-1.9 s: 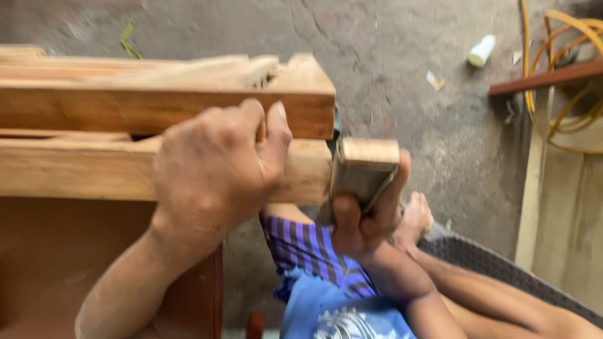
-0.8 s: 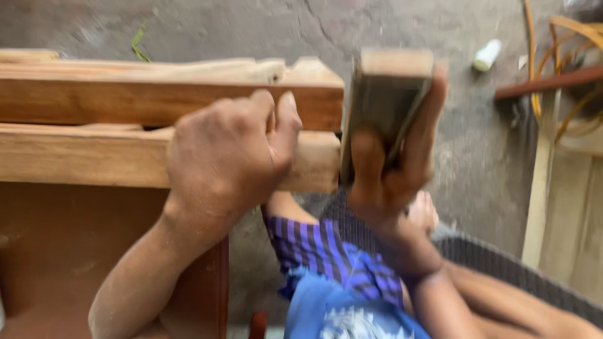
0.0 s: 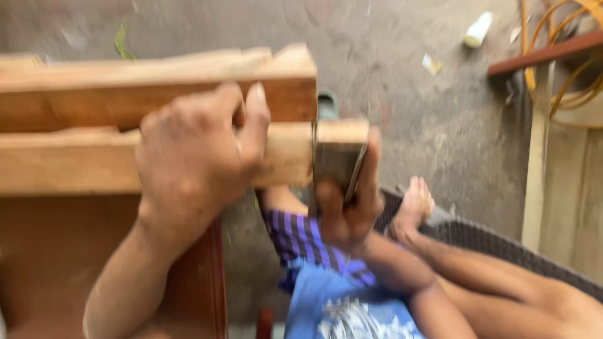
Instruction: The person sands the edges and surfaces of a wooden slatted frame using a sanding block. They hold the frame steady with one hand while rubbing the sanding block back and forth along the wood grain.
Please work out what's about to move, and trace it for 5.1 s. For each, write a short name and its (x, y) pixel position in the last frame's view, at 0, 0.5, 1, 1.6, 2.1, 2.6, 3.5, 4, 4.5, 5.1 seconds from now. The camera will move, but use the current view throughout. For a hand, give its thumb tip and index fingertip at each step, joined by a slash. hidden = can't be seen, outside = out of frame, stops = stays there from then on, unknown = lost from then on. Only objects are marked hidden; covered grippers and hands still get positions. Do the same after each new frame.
sandpaper-wrapped wooden sanding block: (339, 165) (411, 138) (409, 132) (412, 128) (406, 128) (407, 129) (353, 179) (343, 102) (354, 190) (350, 187)
left hand: (255, 98)/(235, 130) (294, 147)/(263, 136) (310, 125)/(302, 129) (303, 127)/(302, 120) (316, 179)/(303, 145) (326, 178)/(309, 151) (283, 131)/(263, 151) (283, 128)/(262, 150) (284, 120)/(265, 144) (293, 124)/(274, 142)
right hand: (331, 162)/(382, 111) (407, 141)/(443, 117) (414, 129)/(436, 112) (417, 125)/(436, 111) (411, 125)/(427, 111) (412, 127)/(428, 111) (347, 176)/(392, 107) (343, 147)/(386, 80) (343, 184)/(399, 118) (343, 178)/(395, 113)

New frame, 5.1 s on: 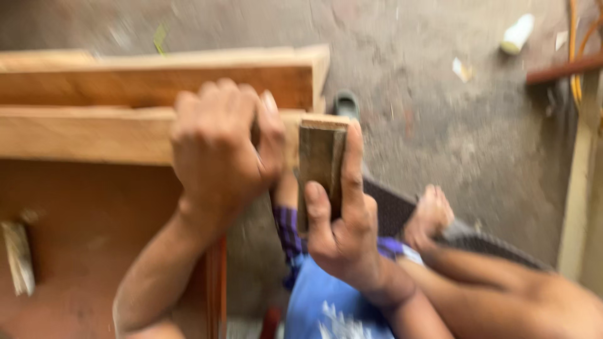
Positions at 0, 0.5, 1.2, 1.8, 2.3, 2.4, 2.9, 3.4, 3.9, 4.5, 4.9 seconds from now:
sandpaper-wrapped wooden sanding block: (322, 169) (332, 110) (325, 130) (329, 147) (327, 151) (327, 140) (325, 108) (324, 82) (342, 120) (314, 130) (311, 123)
left hand: (274, 107)/(258, 125) (275, 110)/(257, 130) (271, 107)/(253, 130) (277, 113)/(259, 132) (272, 115)/(260, 133) (274, 119)/(261, 135) (272, 117)/(257, 135) (288, 126)/(258, 127) (282, 126)/(272, 112) (234, 100)/(234, 117) (235, 98)/(229, 120)
right hand: (319, 162)/(367, 95) (323, 145)/(369, 81) (322, 149)/(366, 89) (319, 154)/(365, 101) (322, 156)/(364, 103) (321, 147)/(362, 96) (326, 144)/(369, 84) (321, 105)/(358, 50) (338, 127)/(369, 91) (305, 143)/(331, 103) (298, 139)/(329, 100)

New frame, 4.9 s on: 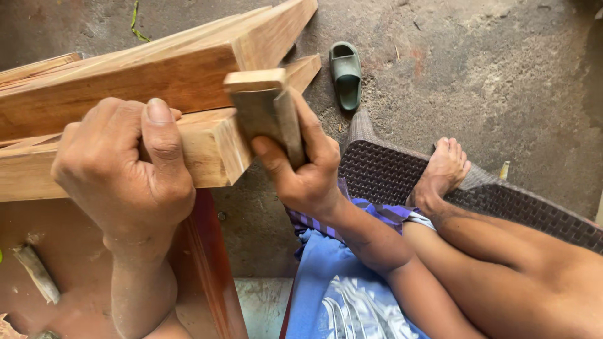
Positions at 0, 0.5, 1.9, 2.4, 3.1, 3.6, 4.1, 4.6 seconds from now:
sandpaper-wrapped wooden sanding block: (266, 118) (259, 119) (279, 120) (286, 124) (277, 117) (287, 108) (278, 125) (280, 148)
left hand: (155, 112)/(168, 132) (159, 103)/(169, 132) (174, 106)/(172, 140) (172, 102)/(170, 138) (162, 102)/(164, 131) (168, 100)/(168, 138) (158, 100)/(162, 135) (161, 98)/(162, 134)
right hand: (255, 139)/(282, 84) (252, 147)/(280, 89) (265, 143)/(274, 99) (274, 129)/(273, 105) (270, 113)/(274, 92) (270, 117)/(277, 88) (276, 129)/(278, 105) (274, 134)/(286, 121)

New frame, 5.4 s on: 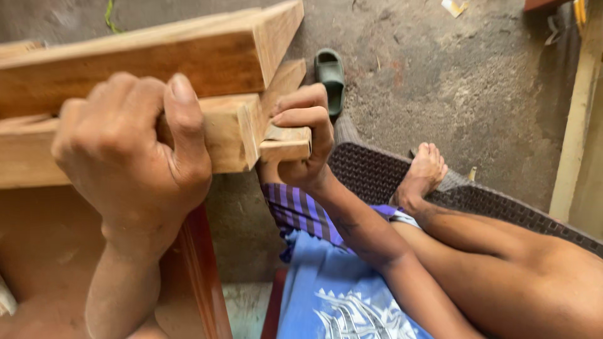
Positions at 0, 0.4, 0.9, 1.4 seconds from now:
left hand: (170, 95)/(169, 127) (168, 95)/(165, 132) (171, 91)/(165, 128) (189, 96)/(178, 128)

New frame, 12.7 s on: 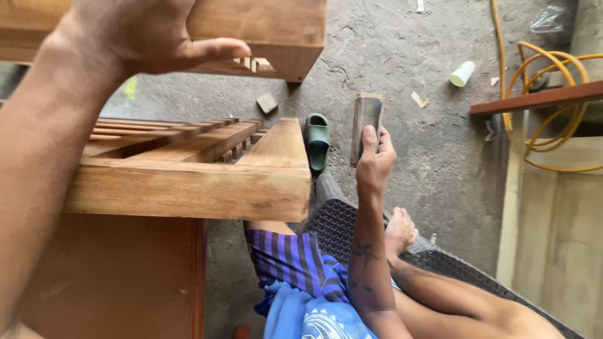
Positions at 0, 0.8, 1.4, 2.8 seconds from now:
sandpaper-wrapped wooden sanding block: (367, 128) (351, 42) (322, 49) (326, 138)
wooden slatted frame: (203, 28) (181, 87) (173, 98) (222, 97)
left hand: (231, 55)/(184, 9) (237, 69)/(205, 76) (241, 93)/(212, 87) (280, 113)/(256, 92)
right hand: (376, 125)/(374, 113) (362, 57)/(312, 62) (339, 56)/(301, 70) (333, 147)/(350, 112)

